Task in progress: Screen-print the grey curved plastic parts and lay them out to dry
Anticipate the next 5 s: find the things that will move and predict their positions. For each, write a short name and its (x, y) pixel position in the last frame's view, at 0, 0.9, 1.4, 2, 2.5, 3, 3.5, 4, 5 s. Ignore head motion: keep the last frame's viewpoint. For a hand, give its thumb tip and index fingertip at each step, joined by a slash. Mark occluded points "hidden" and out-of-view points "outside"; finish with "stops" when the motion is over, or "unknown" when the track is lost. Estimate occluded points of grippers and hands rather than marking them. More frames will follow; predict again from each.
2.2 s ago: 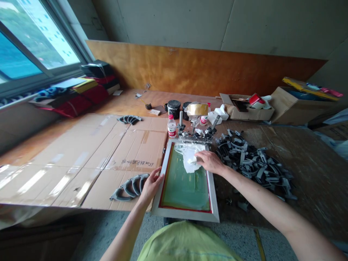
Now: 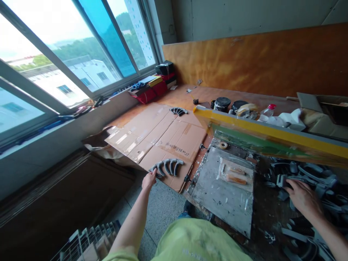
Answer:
screen-printing frame with green mesh: (261, 139) (261, 139) (261, 139) (261, 139) (261, 139) (225, 180) (218, 183) (218, 182) (232, 173)
small squeegee: hidden (245, 136) (245, 136) (245, 136) (245, 136) (245, 136) (236, 153) (236, 171) (245, 139)
bunch of grey curved plastic parts: (169, 167) (166, 138) (171, 115) (172, 119) stops
grey curved plastic part: (283, 183) hidden hidden (232, 177) (225, 168) hidden hidden hidden hidden

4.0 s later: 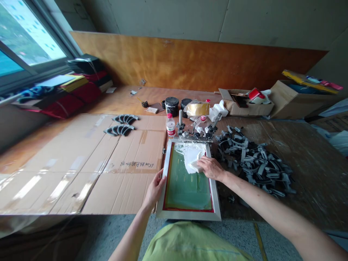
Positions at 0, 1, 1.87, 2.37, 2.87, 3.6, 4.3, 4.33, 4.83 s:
screen-printing frame with green mesh: (189, 180) (196, 173) (206, 136) (206, 136) (206, 136) (199, 171) (189, 181) stops
small squeegee: (199, 164) (198, 134) (198, 134) (198, 134) (198, 134) (198, 134) (197, 164) stops
grey curved plastic part: hidden hidden (157, 177) (151, 183) (150, 188) stops
left hand: (165, 177)/(164, 171) (152, 156)/(161, 159) (152, 176)/(152, 187) (147, 185)/(145, 193) (138, 157)/(144, 163) (154, 153)/(162, 157) (165, 175)/(164, 170) stops
right hand: (204, 166)/(199, 168) (210, 137)/(211, 130) (223, 162)/(218, 160) (230, 169)/(226, 165) (218, 167)/(214, 163) unknown

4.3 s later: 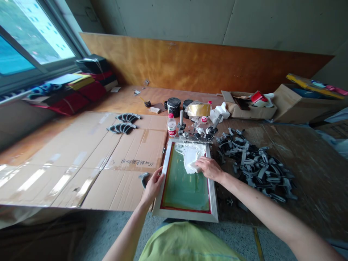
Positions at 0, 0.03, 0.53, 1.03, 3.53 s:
screen-printing frame with green mesh: (186, 180) (187, 180) (187, 180) (193, 161) (186, 181)
small squeegee: (196, 165) (197, 167) (197, 165) (196, 132) (193, 144)
left hand: (164, 174)/(163, 169) (164, 174)/(163, 169) (164, 174)/(163, 169) (150, 145)/(162, 149) (165, 174)/(161, 167)
right hand: (202, 165)/(197, 168) (203, 166)/(198, 169) (200, 165)/(194, 165) (214, 140)/(214, 135) (195, 148)/(193, 144)

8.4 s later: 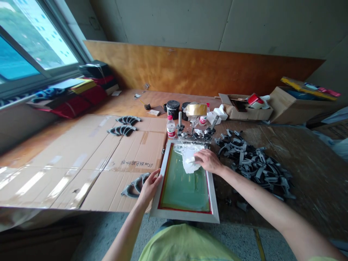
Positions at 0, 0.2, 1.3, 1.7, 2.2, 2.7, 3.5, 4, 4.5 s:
screen-printing frame with green mesh: (186, 181) (187, 181) (201, 132) (201, 132) (201, 132) (191, 170) (187, 179) (186, 180) (192, 165)
small squeegee: (194, 159) (192, 143) hidden hidden hidden (193, 135) (194, 165) (195, 168) (196, 133)
grey curved plastic part: hidden hidden hidden (246, 165) (194, 164) hidden hidden hidden hidden
left hand: (162, 175)/(161, 171) (160, 171)/(160, 166) (127, 198)/(136, 198) (125, 195)/(131, 206) (146, 152)/(149, 154) (150, 156)/(158, 158) (162, 179)/(159, 172) (163, 179)/(159, 172) (147, 150)/(158, 154)
right hand: (195, 162)/(193, 159) (193, 147)/(189, 137) (244, 162)/(240, 159) (246, 165)/(246, 165) (198, 166)/(196, 166) (213, 154)/(210, 152) (202, 166)/(197, 168) (198, 167)/(193, 167) (210, 141)/(210, 136)

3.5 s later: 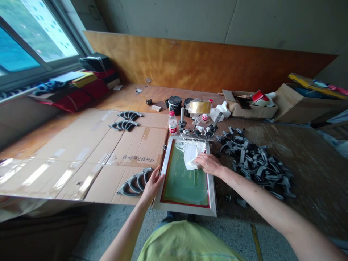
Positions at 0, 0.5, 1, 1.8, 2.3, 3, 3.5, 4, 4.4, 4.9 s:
screen-printing frame with green mesh: (188, 175) (187, 176) (194, 162) (210, 129) stops
small squeegee: (196, 162) (196, 165) (198, 130) stops
bunch of grey curved plastic parts: hidden hidden hidden hidden hidden (135, 183) (135, 184) (128, 173) (117, 137) (117, 138)
grey curved plastic part: hidden hidden hidden (154, 184) (118, 198) hidden hidden hidden hidden hidden
grey curved plastic part: hidden hidden hidden hidden (242, 152) (213, 155) (211, 159) (194, 161) (199, 164) (193, 167)
left hand: (164, 174)/(160, 167) (164, 174)/(160, 168) (149, 146)/(160, 150) (153, 181)/(157, 185) (120, 195)/(129, 204) (150, 179)/(147, 182) (148, 184)/(138, 184) (141, 176)/(133, 174) (126, 142)/(121, 141) (140, 140)/(138, 139)
right hand: (203, 162)/(198, 165) (199, 164)/(194, 164) (212, 138)/(213, 133) (215, 162)/(214, 160) (238, 153)/(243, 153) (214, 160)/(214, 156) (212, 163)/(211, 159) (198, 163)/(194, 162) (200, 165)/(198, 164) (192, 169)/(188, 164)

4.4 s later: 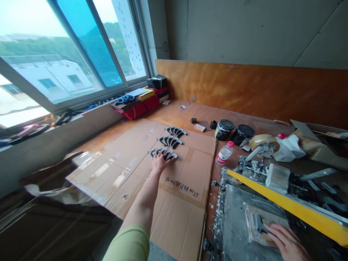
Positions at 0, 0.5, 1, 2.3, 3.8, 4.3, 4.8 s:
screen-printing frame with green mesh: (288, 199) (288, 199) (259, 235) (253, 249) outside outside outside
small squeegee: (277, 176) (277, 176) (277, 176) (267, 225) hidden hidden (267, 185)
grey curved plastic part: (261, 225) (252, 226) hidden hidden (188, 213) (226, 259) hidden
grey curved plastic part: hidden hidden hidden hidden outside (265, 228) hidden
left hand: (170, 160)/(165, 157) (188, 166)/(185, 163) (239, 203)/(235, 201) (227, 223)/(216, 206) (200, 217)/(194, 225) (232, 190)/(227, 184) (235, 227)/(227, 215)
right hand: (272, 235)/(264, 228) (257, 235)/(249, 222) (309, 225)/(298, 211) (277, 232)/(268, 230) outside (277, 236)/(270, 230) (305, 232)/(291, 218)

